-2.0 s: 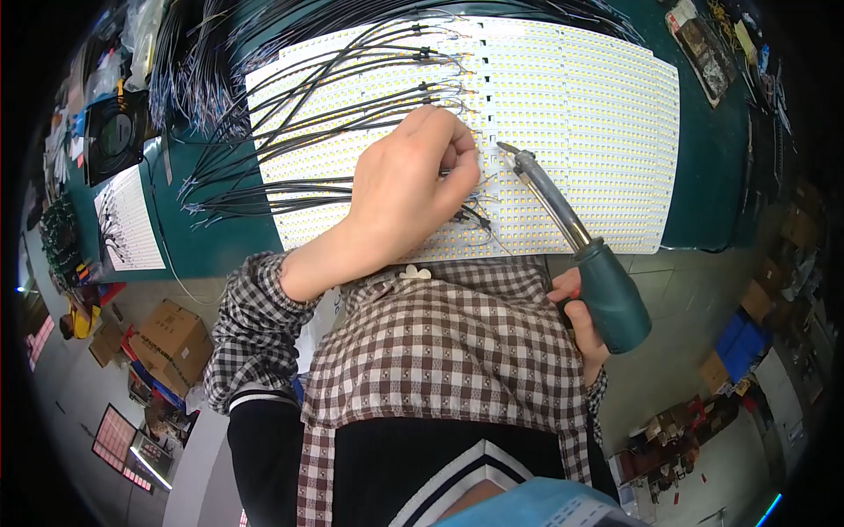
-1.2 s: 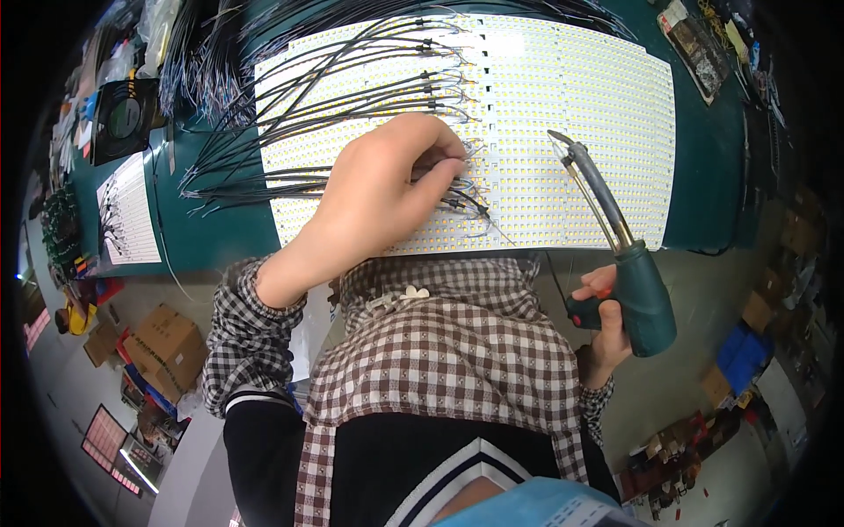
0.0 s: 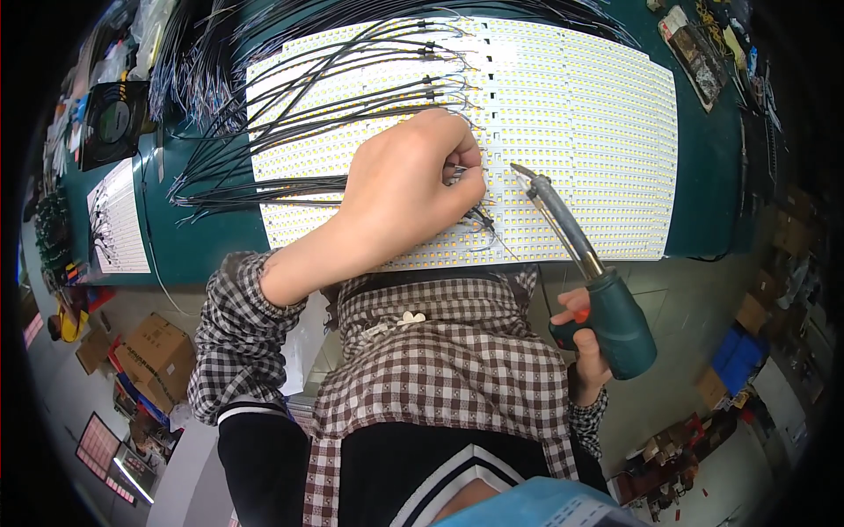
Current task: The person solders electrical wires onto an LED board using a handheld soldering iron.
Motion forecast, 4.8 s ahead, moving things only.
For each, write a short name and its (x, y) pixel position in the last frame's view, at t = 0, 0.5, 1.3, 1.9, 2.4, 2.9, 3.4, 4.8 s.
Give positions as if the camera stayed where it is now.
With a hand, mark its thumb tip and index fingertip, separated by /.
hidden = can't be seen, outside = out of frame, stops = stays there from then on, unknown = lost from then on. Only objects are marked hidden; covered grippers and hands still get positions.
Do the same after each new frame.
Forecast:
green soldering gun: (609, 300) (598, 298) (602, 300) (619, 296) (621, 301) (621, 301) (617, 302) (592, 304)
left hand: (471, 173)/(461, 164) (471, 176)/(461, 167) (470, 176)/(460, 166) (452, 209)/(459, 193) (454, 201)/(448, 190) (460, 190)/(466, 182) (467, 183)/(464, 175) (473, 186)/(468, 179)
right hand: (567, 336)/(595, 273) (545, 337)/(580, 274) (552, 335)/(586, 273) (584, 336)/(584, 291) (592, 331)/(579, 298) (591, 336)/(581, 296) (584, 337)/(581, 285) (541, 339)/(577, 280)

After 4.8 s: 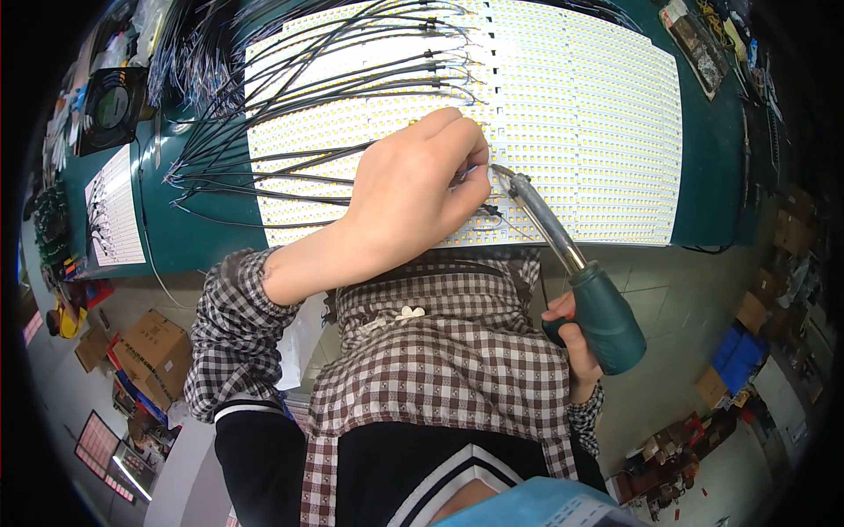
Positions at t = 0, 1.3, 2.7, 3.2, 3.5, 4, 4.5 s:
green soldering gun: (597, 295) (626, 288) (606, 299) (599, 299) (598, 300) (608, 303) (623, 301)
black wire with stripped ends: (323, 179) (340, 186) (338, 138) (338, 137) (338, 137) (338, 138) hidden
black wire with stripped ends: (316, 199) (316, 199) (316, 199) (316, 199) (316, 199) (316, 199) (314, 182)
left hand: (475, 170)/(469, 162) (455, 227)/(468, 215) (467, 171)/(466, 163) (468, 171)/(468, 166) unknown
right hand: (545, 331)/(581, 270) (603, 322)/(588, 291) (565, 335)/(589, 273) (550, 337)/(582, 274) (550, 339)/(580, 275) (568, 337)/(595, 273) (593, 332)/(581, 297)

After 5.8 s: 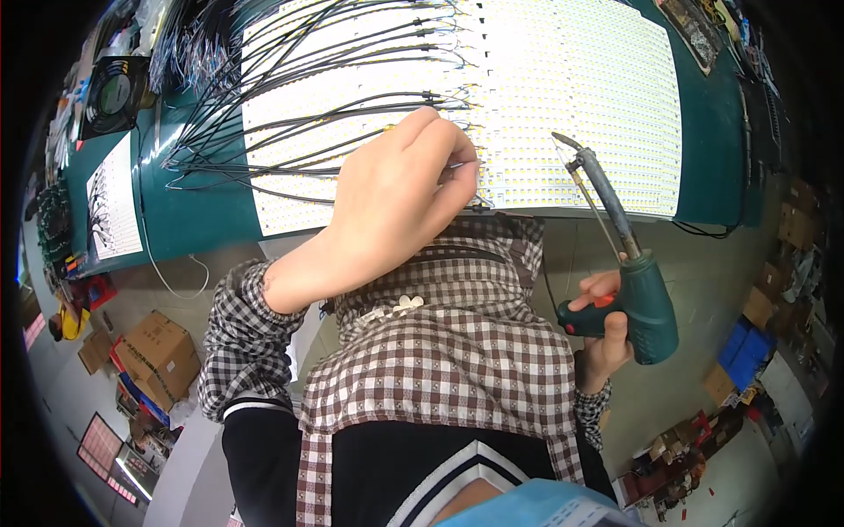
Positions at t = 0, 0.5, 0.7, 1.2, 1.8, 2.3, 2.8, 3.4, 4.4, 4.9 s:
green soldering gun: (642, 287) (636, 290) (631, 299) (609, 302) (604, 304) (617, 305) (638, 301) (633, 301) (607, 304) (605, 302)
black wire with stripped ends: (323, 171) (326, 172) (327, 171) (332, 167) (331, 168) (332, 170) (331, 142) stops
left hand: (464, 167)/(458, 161) (472, 175)/(463, 166) (471, 174)/(462, 167) (473, 173)/(464, 164) (475, 173)/(466, 164) (474, 176)/(466, 164) (464, 198)/(467, 190) (469, 185)/(458, 178) (467, 175)/(460, 166) (471, 174)/(461, 164)
right hand: (618, 320)/(600, 278) (606, 323)/(600, 272) (603, 335)/(599, 274) (569, 336)/(584, 286) (554, 340)/(585, 281) (587, 338)/(577, 305) (610, 338)/(595, 297) (607, 335)/(596, 281) (563, 343)/(581, 292) (561, 340)/(585, 281)

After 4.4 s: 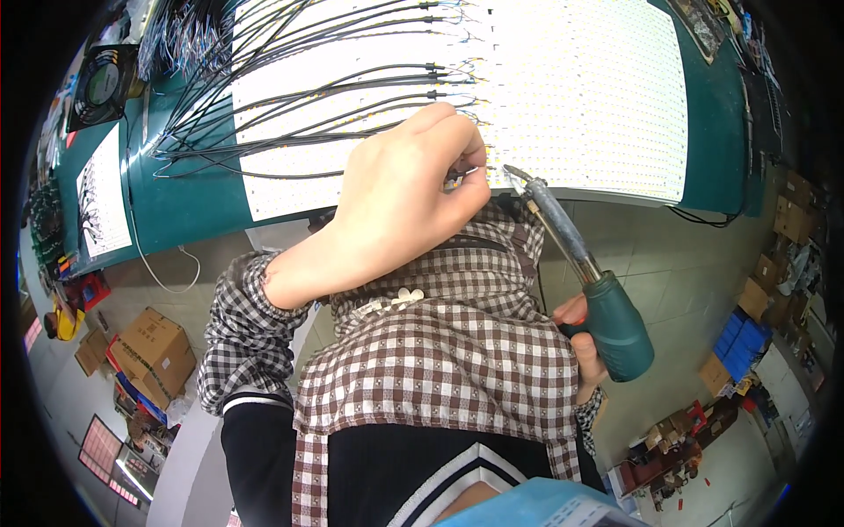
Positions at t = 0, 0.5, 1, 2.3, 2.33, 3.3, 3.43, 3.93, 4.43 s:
green soldering gun: (609, 303) (607, 301) (617, 304) (707, 132) (707, 131) (722, 181) (719, 170) (731, 163) (727, 157)
white LED board with black wires: (472, 72) (472, 72) (472, 72) (472, 72) (472, 72) (499, 116) (479, 109) (467, 83) (456, 93)
left hand: (471, 171)/(464, 162) (475, 170)/(466, 160) (475, 170)/(466, 161) (303, 151)/(249, 53) (302, 160)/(252, 61) (289, 169)/(269, 135) (267, 173)/(251, 150) (303, 221)/(317, 226) (269, 217)/(273, 185)
right hand: (566, 342)/(583, 290) (563, 339)/(587, 279) (571, 341)/(582, 294) (731, 166)/(688, 114) (730, 166)/(687, 115) (741, 208)/(700, 147) (742, 197)/(695, 133) (749, 187)/(711, 119) (749, 190)/(708, 123)

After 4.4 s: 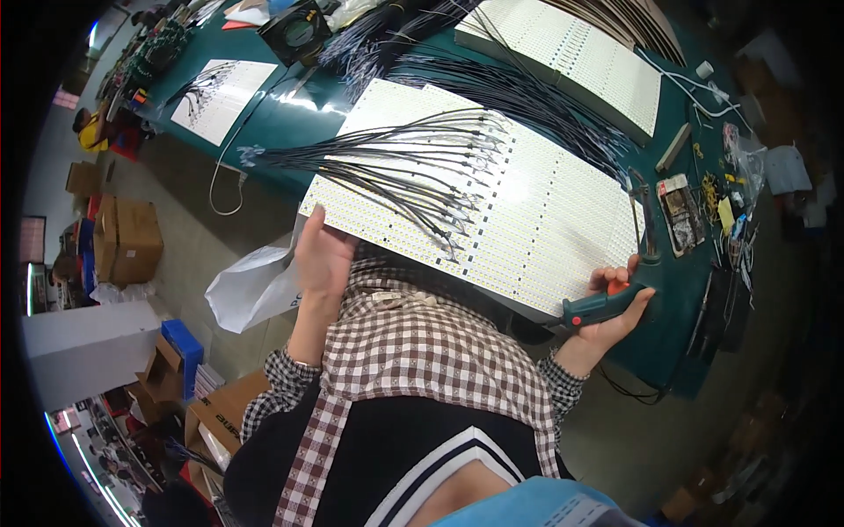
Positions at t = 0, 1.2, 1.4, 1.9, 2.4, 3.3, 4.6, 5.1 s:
green soldering gun: (641, 277) (679, 301) (690, 291) (690, 305) (690, 307) (674, 330) stops
white LED board with black wires: (477, 198) (162, 154) (166, 138) (189, 146) (208, 116) stops
bunch of black wires: hidden hidden hidden hidden hidden hidden (619, 119) (662, 78)
left hand: (319, 208)/(331, 190) (82, 180)/(88, 173) (87, 164)/(90, 161) (112, 151)/(111, 172) (344, 229)/(378, 193) (779, 424)/(786, 429) (614, 125)/(617, 117) (665, 82)/(661, 75)
right hand: (653, 297)/(633, 256) (691, 314)/(679, 274) (698, 304)/(681, 268) (702, 314)/(681, 280) (699, 319)/(682, 286) (679, 347)/(668, 314) stops

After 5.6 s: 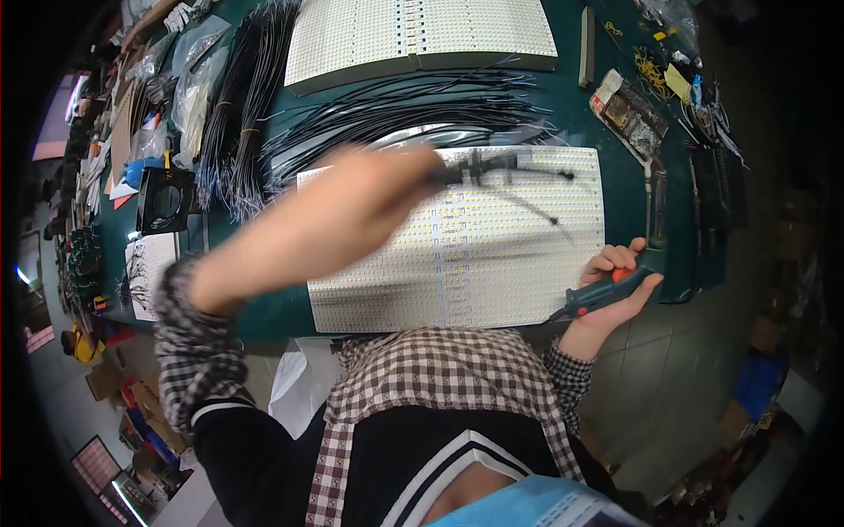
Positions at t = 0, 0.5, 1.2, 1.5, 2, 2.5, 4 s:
green soldering gun: (650, 261) (668, 267) (657, 237) (641, 227) (614, 247) (592, 255) (571, 262)
bunch of black wires: (429, 174) (413, 251) stops
single black wire: hidden (416, 210) (419, 173) (422, 163) (431, 174) stops
left hand: (423, 197)/(430, 184) (437, 214)/(436, 208) (434, 172)/(427, 166) (442, 162)/(437, 157) (446, 174)/(438, 170) stops
right hand: (661, 282)/(638, 240) (673, 290)/(650, 241) (660, 264)/(629, 218) (640, 253)/(611, 206) (598, 270)/(591, 234) (572, 284)/(565, 265) (531, 294)/(540, 275)

